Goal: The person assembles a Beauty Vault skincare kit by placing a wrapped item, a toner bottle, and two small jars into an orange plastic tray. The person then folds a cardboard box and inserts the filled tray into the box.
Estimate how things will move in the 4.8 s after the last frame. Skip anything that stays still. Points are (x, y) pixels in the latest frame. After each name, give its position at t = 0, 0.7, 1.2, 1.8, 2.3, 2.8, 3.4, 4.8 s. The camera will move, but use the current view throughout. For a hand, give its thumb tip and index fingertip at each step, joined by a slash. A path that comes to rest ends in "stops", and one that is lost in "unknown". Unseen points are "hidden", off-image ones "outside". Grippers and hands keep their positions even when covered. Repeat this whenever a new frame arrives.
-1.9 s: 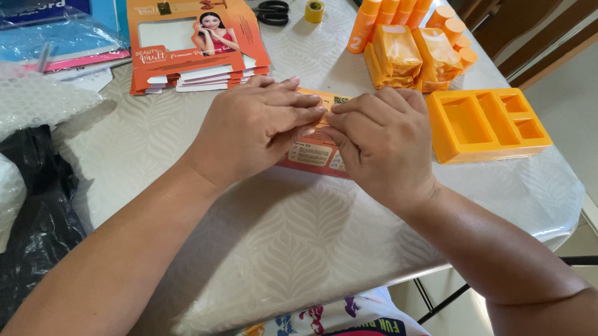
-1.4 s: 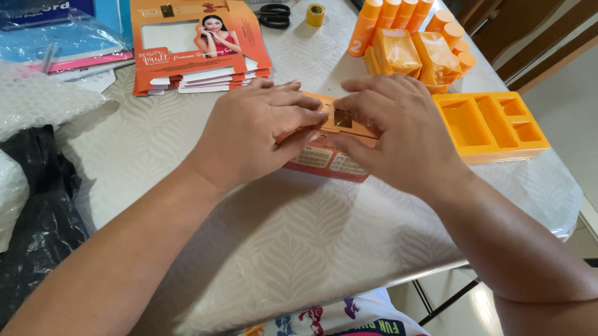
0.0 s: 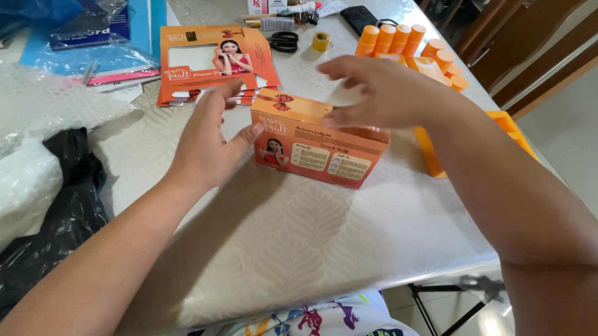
filled orange Beauty Vault box: (320, 140) (316, 124) (318, 115) (306, 47) (331, 1) (323, 31) (321, 29) (316, 19)
left hand: (260, 130)/(238, 82) (301, 161)/(276, 112) (306, 175)/(294, 115) (255, 103)/(231, 65) (256, 108)/(241, 76) (275, 111)/(266, 83) (270, 111)/(261, 85) (279, 24)/outside
right hand: (325, 124)/(320, 67) (301, 85)/(329, 65) (359, 83)/(300, 51) (335, 40)/(320, 17) outside (335, 17)/outside (325, 22)/(317, 2) (357, 11)/outside

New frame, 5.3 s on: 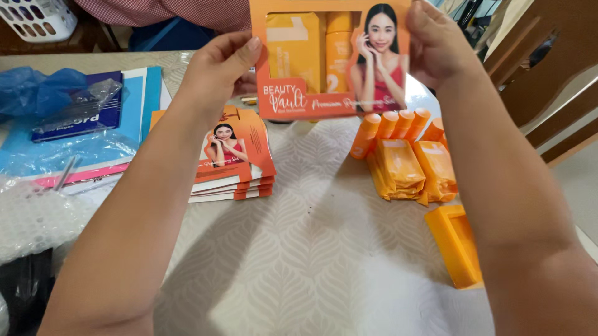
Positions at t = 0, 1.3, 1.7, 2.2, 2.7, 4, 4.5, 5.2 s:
filled orange Beauty Vault box: (332, 54) (394, 146) (380, 129) (316, 73) (319, 102) (312, 112) stops
flat unfolded Beauty Vault carton: (217, 147) (217, 147) (217, 147) (217, 147) (217, 147) (217, 147) (199, 145) (191, 140)
left hand: (253, 44)/(260, 44) (290, 114)/(291, 107) (278, 104)/(281, 97) (269, 81)/(263, 55) (278, 110)/(272, 86) (268, 110)/(249, 75) (182, 150)/(157, 154) (173, 154)/(152, 149)
right hand: (417, 4)/(392, 3) (502, 90)/(456, 90) (482, 69)/(448, 69) (371, 57)/(360, 30) (367, 91)/(360, 66) (367, 92)/(365, 59) (270, 153)/(273, 136) (252, 161)/(264, 141)

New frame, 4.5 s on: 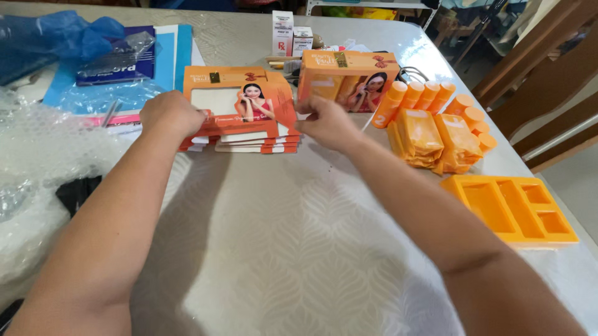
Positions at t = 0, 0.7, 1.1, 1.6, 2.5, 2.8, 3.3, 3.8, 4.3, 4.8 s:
flat unfolded Beauty Vault carton: (238, 105) (227, 101) (220, 134) (219, 216) (193, 202) stops
orange plastic compartment tray: (512, 207) (512, 207) (512, 207) (512, 207) (531, 224) (523, 217) (514, 221) (522, 220) stops
left hand: (209, 115)/(184, 116) (201, 117)/(180, 110) (177, 168)/(150, 139) (173, 268)/(144, 232) (329, 260)/(327, 204) (316, 236)/(312, 195) (349, 241)/(349, 191) (468, 269)/(453, 165) (482, 268)/(452, 158) (477, 267)/(452, 161)
right hand: (296, 124)/(299, 108) (278, 131)/(289, 113) (298, 197)/(301, 155) (304, 300)/(300, 238) (519, 193)/(517, 166) (507, 192)/(501, 171) (487, 193)/(480, 174) (492, 187)/(486, 171) stops

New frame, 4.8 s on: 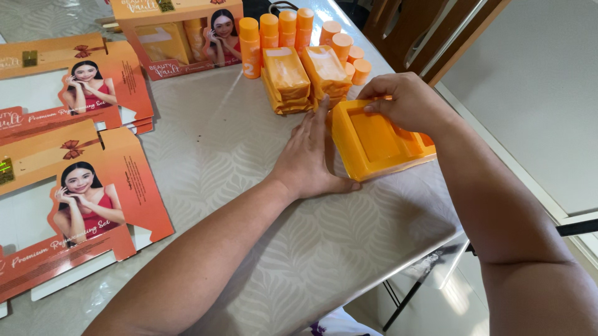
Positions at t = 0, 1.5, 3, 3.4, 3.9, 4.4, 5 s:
orange plastic compartment tray: (391, 133) (406, 115) (239, 221) (235, 217) stops
orange wrapped soap bar: (286, 71) (286, 71) (286, 71) (284, 74) (284, 73) (254, 90) (189, 178)
left hand: (359, 190)/(321, 94) (354, 193)/(328, 101) (161, 218)/(154, 171) (161, 228)/(154, 176) (163, 229)/(158, 177) (160, 224)/(147, 169) (204, 232)/(127, 136)
right hand: (367, 110)/(361, 97) (391, 85)/(387, 72) (212, 192)/(203, 171) (298, 100)/(278, 49) (298, 102)/(277, 47) (272, 126)/(245, 53) (226, 205)/(162, 141)

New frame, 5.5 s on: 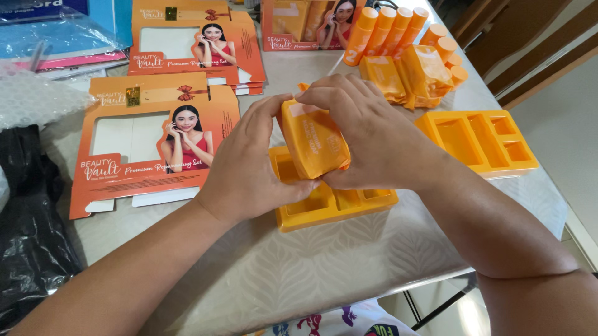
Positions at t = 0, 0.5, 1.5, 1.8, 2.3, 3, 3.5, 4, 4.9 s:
orange plastic compartment tray: (334, 190) (334, 190) (334, 190) (334, 190) (334, 190) (323, 185) (325, 185) (318, 186) (317, 188)
orange wrapped soap bar: (314, 138) (299, 130) (298, 170) (296, 173) (298, 179) (300, 189) (301, 190) (297, 194) (303, 202)
left hand: (314, 184)/(291, 100) (298, 178)/(269, 89) (289, 210)/(276, 136) (289, 212)/(274, 138) (291, 230)/(279, 143) (293, 241)/(281, 146) (295, 243)/(277, 146) (274, 149)/(267, 138) (272, 173)/(275, 166)
right hand: (325, 174)/(303, 99) (349, 176)/(332, 64) (322, 201)/(293, 132) (319, 206)/(293, 134) (323, 216)/(295, 141) (320, 228)/(292, 155) (307, 248)/(287, 144) (318, 225)/(279, 162) (330, 238)/(279, 173)

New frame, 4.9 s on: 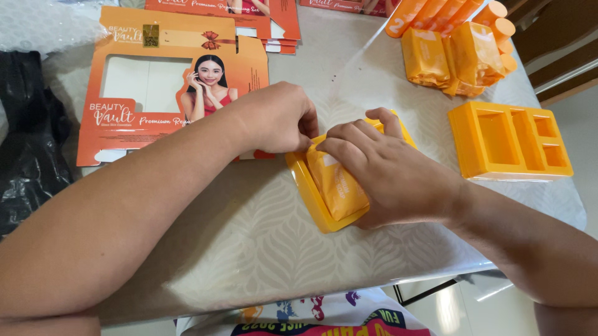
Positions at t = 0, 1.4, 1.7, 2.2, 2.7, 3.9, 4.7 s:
orange plastic compartment tray: (353, 170) (359, 179) (362, 179) (363, 181) (367, 182) (393, 179) (396, 173)
orange wrapped soap bar: (337, 182) (341, 186) (342, 186) (343, 188) (343, 184) (368, 192) (369, 192)
left hand: (305, 146)/(308, 138) (312, 145)/(312, 139) (313, 145)/(310, 141) (310, 144)/(310, 140) (322, 141)/(311, 138) (363, 202)/(357, 145) (359, 174)/(364, 129)
right hand: (359, 223)/(321, 148) (331, 178)/(320, 157) (329, 164)/(326, 160) (328, 163)/(325, 161) (352, 186)/(329, 125) (389, 206)/(395, 182) (382, 203)/(400, 176)

